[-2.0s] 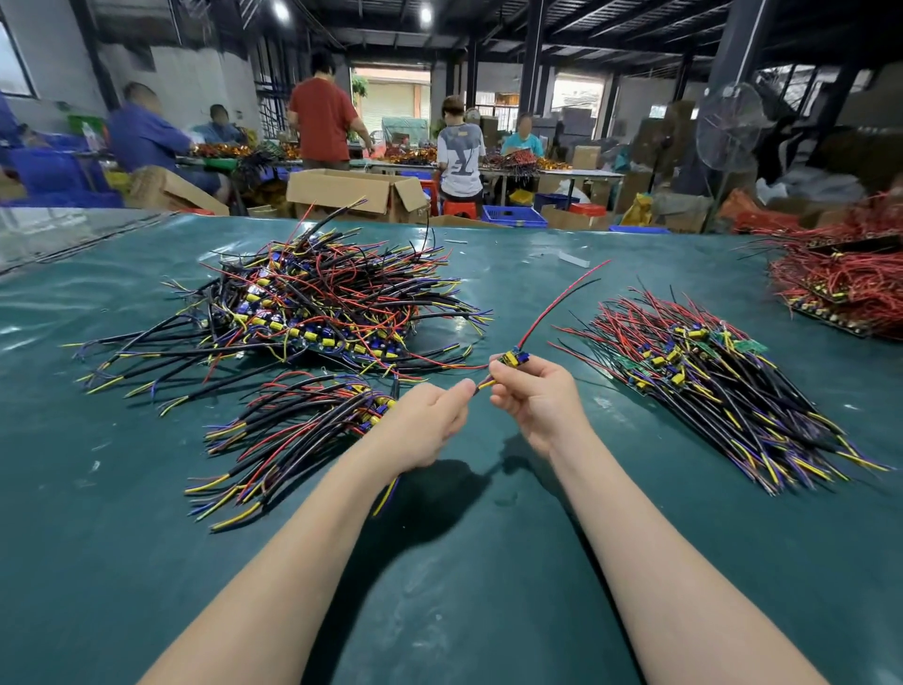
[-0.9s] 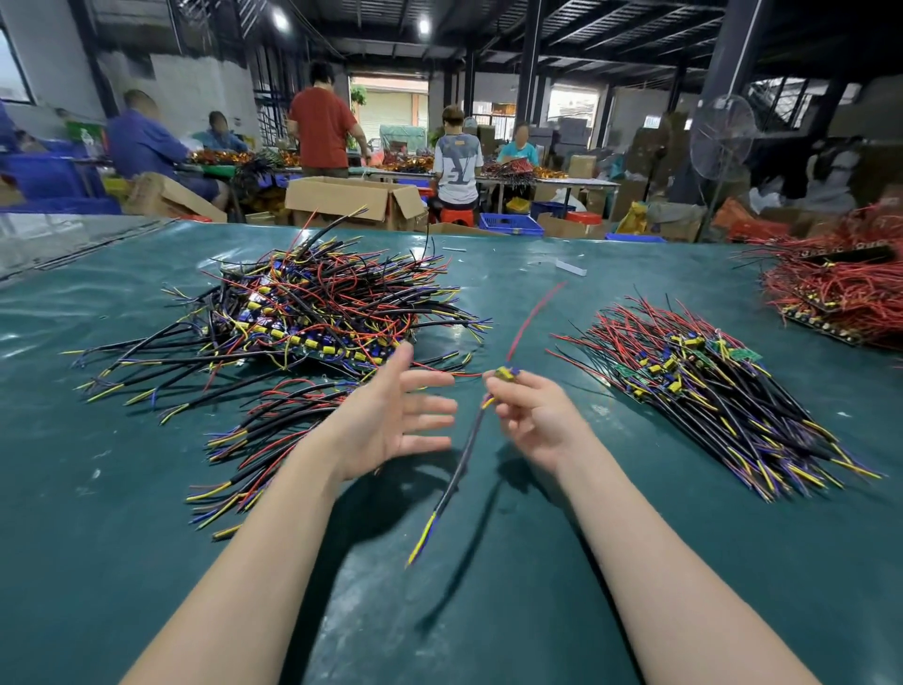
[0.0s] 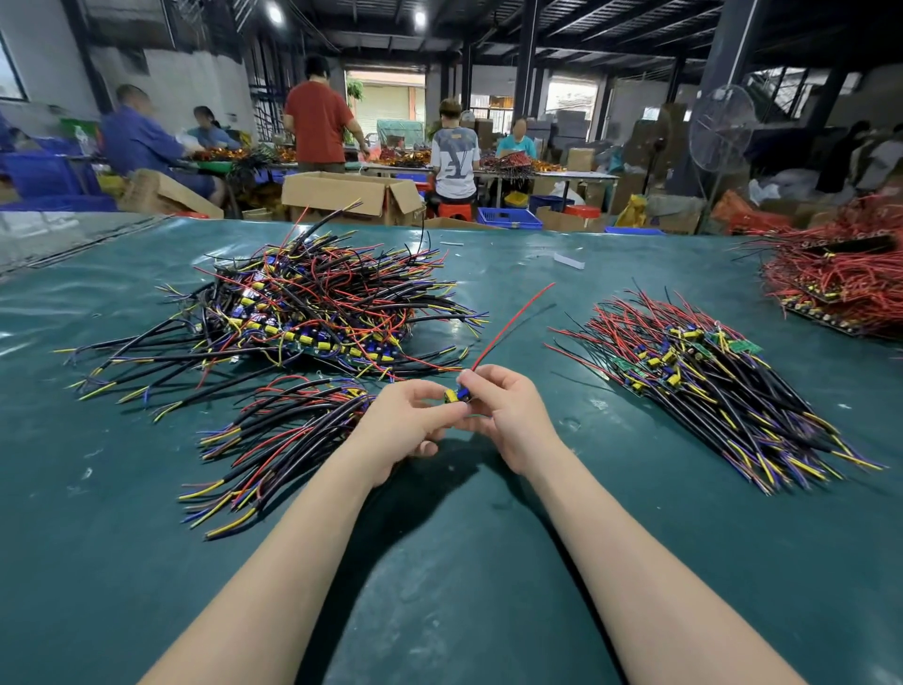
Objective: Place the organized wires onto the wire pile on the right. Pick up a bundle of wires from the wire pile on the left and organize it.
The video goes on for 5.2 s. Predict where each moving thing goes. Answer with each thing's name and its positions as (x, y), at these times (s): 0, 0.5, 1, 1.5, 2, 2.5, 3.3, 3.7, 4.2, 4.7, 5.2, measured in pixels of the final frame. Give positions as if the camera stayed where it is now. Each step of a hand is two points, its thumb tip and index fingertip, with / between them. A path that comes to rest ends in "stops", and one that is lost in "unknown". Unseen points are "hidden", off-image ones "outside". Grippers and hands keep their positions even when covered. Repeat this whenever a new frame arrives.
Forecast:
small circuit board with red and black wires: (457, 395) (458, 402) (459, 408) (450, 395) (441, 421) (433, 452) (434, 401) (422, 386) (539, 348) (674, 339) hidden
left hand: (466, 404)/(460, 401) (464, 409)/(464, 409) (449, 409)/(449, 405) (443, 393)/(441, 394) (442, 419)/(480, 405) (435, 438)/(481, 435) (432, 406)/(443, 396) (421, 382)/(413, 371) (440, 382)/(427, 371) (461, 408)/(461, 397) (380, 410)/(358, 377)
right hand: (455, 373)/(461, 385) (458, 387)/(460, 393) (462, 387)/(465, 391) (479, 374)/(479, 373) (491, 376)/(488, 369) (525, 366)/(521, 368) (565, 362)/(569, 360) (422, 411)/(421, 406) (554, 364)/(542, 358) (652, 362)/(648, 350) (447, 409)/(438, 412)

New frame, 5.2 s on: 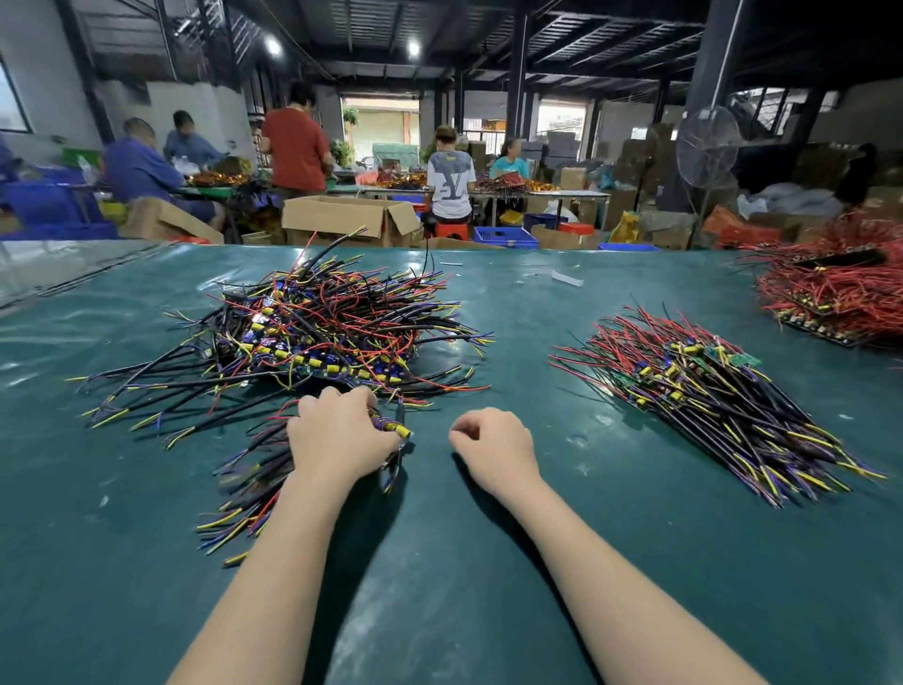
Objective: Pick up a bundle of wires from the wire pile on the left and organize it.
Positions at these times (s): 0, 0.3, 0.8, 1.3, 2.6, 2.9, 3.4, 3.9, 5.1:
bundle of wired circuit boards: (308, 459) (385, 455) (413, 469) (445, 379) (444, 386) (446, 379) (445, 386) stops
left hand: (392, 429)/(368, 396) (426, 404)/(407, 398) (417, 398)/(405, 397) (410, 348)/(418, 348) (476, 424)/(500, 410) (477, 424)/(473, 437) (466, 391)/(490, 399) (442, 397)/(458, 403) unknown
right hand: (457, 425)/(447, 428) (425, 413)/(440, 426) (448, 406)/(448, 403) (489, 400)/(495, 395) (504, 377)/(474, 397) (499, 397)/(484, 406) (487, 393)/(471, 401) (473, 397)/(471, 413) (481, 401)/(484, 415)

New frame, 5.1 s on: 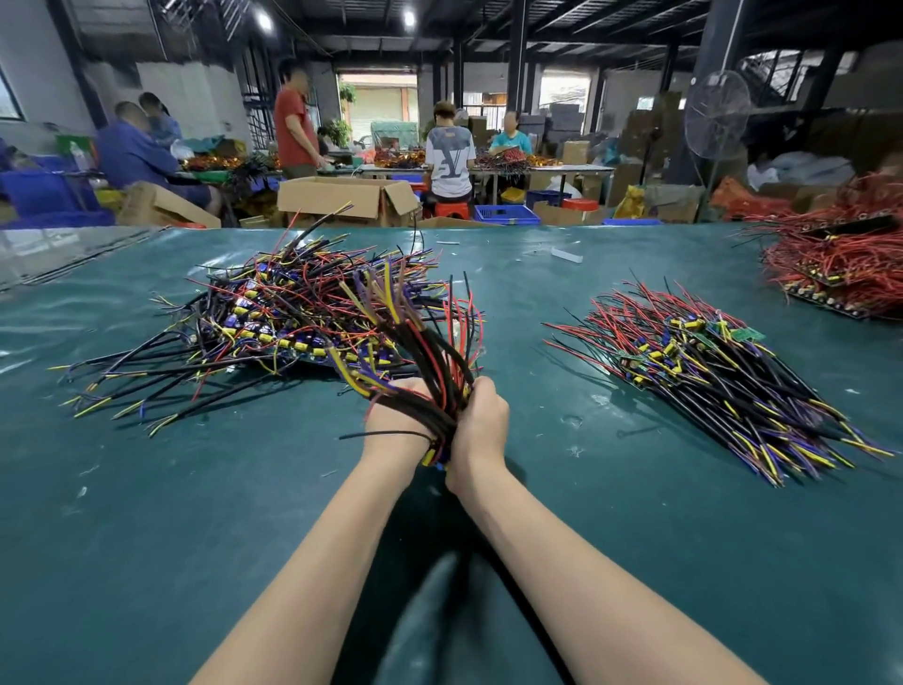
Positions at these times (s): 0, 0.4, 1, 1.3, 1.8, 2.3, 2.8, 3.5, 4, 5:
bundle of wired circuit boards: (423, 374) (410, 388) (397, 388) (394, 393) (333, 390) (259, 434) (286, 425) (283, 434) stops
small bunch of wired circuit boards: hidden hidden hidden hidden hidden (454, 345) (505, 340) (448, 448) (437, 455) (426, 461)
right hand: (467, 387)/(469, 401) (461, 388)/(453, 417) (451, 389)/(444, 400) (452, 350)/(420, 374) (384, 426)/(384, 393) (498, 360)/(491, 366) (564, 348)/(544, 359) (447, 373)/(440, 381) (446, 374)/(441, 381) (433, 388)/(435, 395)

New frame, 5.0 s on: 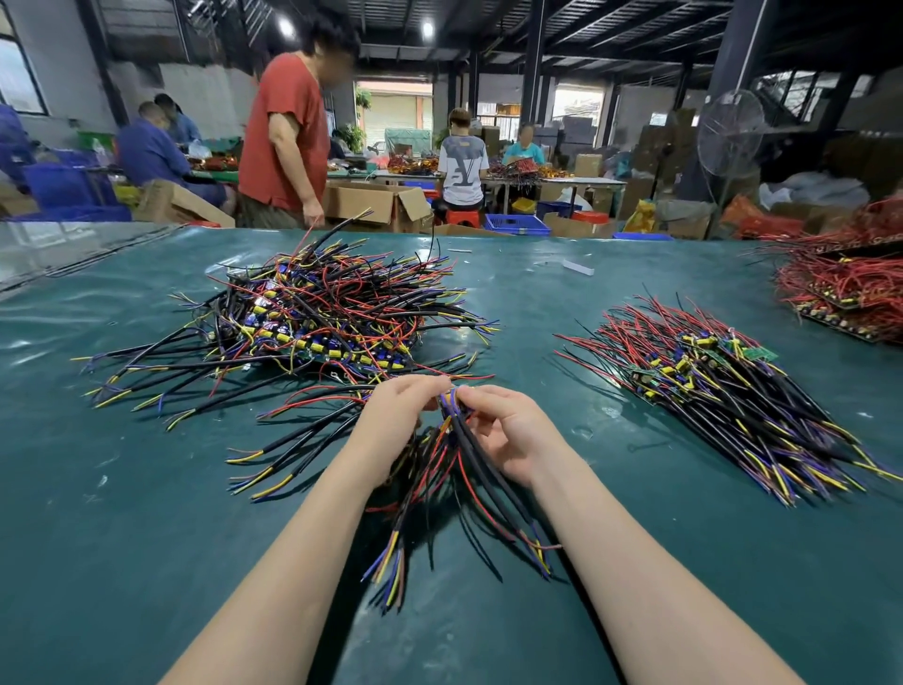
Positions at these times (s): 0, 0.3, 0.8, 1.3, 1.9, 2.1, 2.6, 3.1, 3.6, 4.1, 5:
small bunch of wired circuit boards: (444, 466) (425, 467) (400, 484) (417, 493) (422, 511) stops
small circuit board with red and black wires: hidden hidden (468, 388) (562, 374) (469, 383) (422, 387) (442, 406) (440, 395) (451, 402) (447, 411) (441, 420)
left hand: (450, 383)/(462, 393) (457, 393)/(461, 392) (450, 380)/(455, 393) (406, 361)/(400, 374) (454, 368)/(477, 378) (416, 373)/(430, 357) (488, 433)/(461, 373) (453, 407)/(458, 389) (455, 410)/(462, 395) (461, 394)/(459, 397) (447, 400)/(458, 398)
right hand: (450, 394)/(453, 401) (449, 389)/(446, 395) (466, 372)/(459, 380) (549, 367)/(571, 353) (443, 392)/(461, 374) (466, 405)/(442, 379) (454, 380)/(450, 372) (453, 387)/(453, 387) (455, 376)/(454, 376) (455, 384)/(469, 380) (457, 386)/(462, 379)

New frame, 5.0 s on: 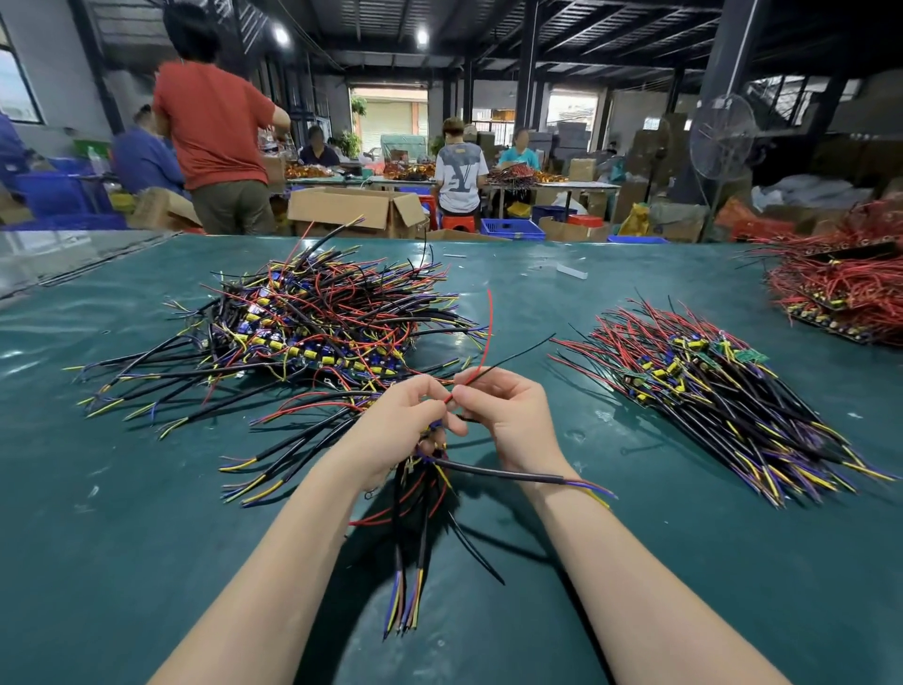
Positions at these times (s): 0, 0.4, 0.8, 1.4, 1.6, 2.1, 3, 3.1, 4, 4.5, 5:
small circuit board with red and black wires: (433, 428) (438, 433) (436, 449) (429, 446) (437, 453) (436, 418) (427, 441) (424, 429) (433, 453) (438, 453) (424, 463)
left hand: (439, 408)/(449, 406) (447, 415)/(453, 417) (447, 433)/(456, 433) (447, 415)/(462, 423) (470, 428)/(475, 438) (444, 385)/(448, 389) (424, 412)/(425, 410) (420, 397)/(420, 394) (379, 374)/(383, 377) (347, 362)/(352, 369) (308, 366)/(310, 374)
right hand: (449, 394)/(454, 388) (464, 385)/(464, 383) (503, 373)/(508, 374) (525, 360)/(531, 364) (537, 362)/(536, 370) (429, 394)/(433, 405) (423, 423)/(423, 434) (420, 411)/(418, 426) (417, 436)/(425, 465) (423, 439)/(432, 464) (413, 447)/(416, 473)

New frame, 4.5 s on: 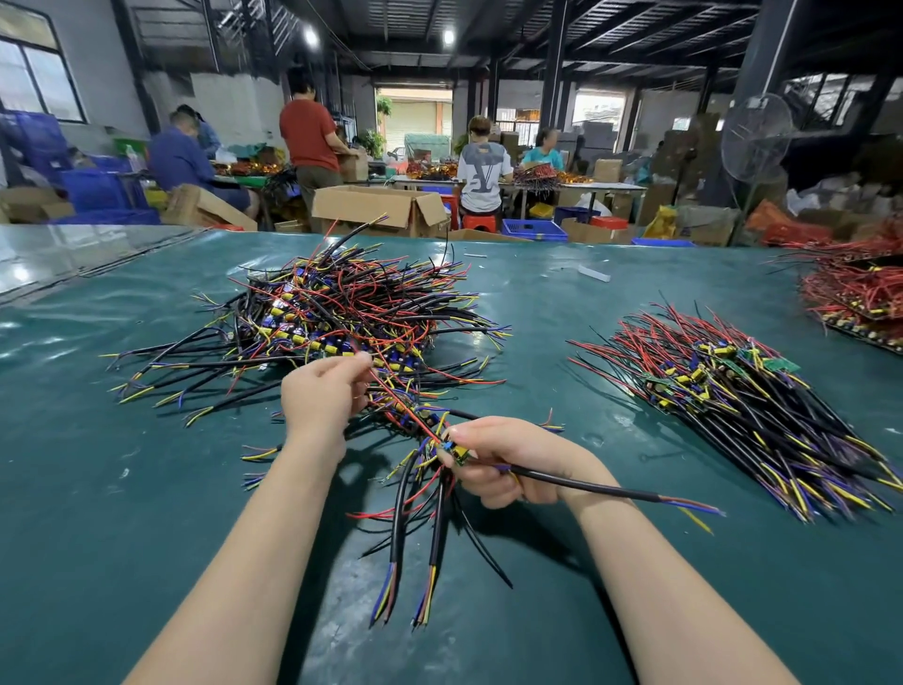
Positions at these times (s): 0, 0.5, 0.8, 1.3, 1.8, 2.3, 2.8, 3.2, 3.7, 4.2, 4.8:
small circuit board with red and black wires: (453, 451) (439, 459) (483, 416) (468, 419) (436, 446) (419, 456) (420, 442) (500, 374) (512, 385) (486, 349) (480, 362)
left hand: (365, 356)/(371, 364) (327, 359)/(329, 367) (387, 338)/(418, 366) (457, 393)/(467, 400) (359, 356)/(367, 363) (321, 368)/(319, 373) (321, 359)/(323, 361) (490, 382)/(483, 411) (478, 419)/(503, 422) (471, 386)/(484, 399) (474, 391)/(485, 393)
right hand: (438, 435)/(447, 461) (428, 443)/(431, 469) (477, 399)/(464, 422) (463, 400)/(456, 428) (427, 427)/(420, 455) (411, 442)/(407, 469) (418, 425)/(404, 455) (501, 359)/(498, 382) (515, 368)/(505, 383) (478, 407)/(479, 368) (479, 381)/(484, 386)

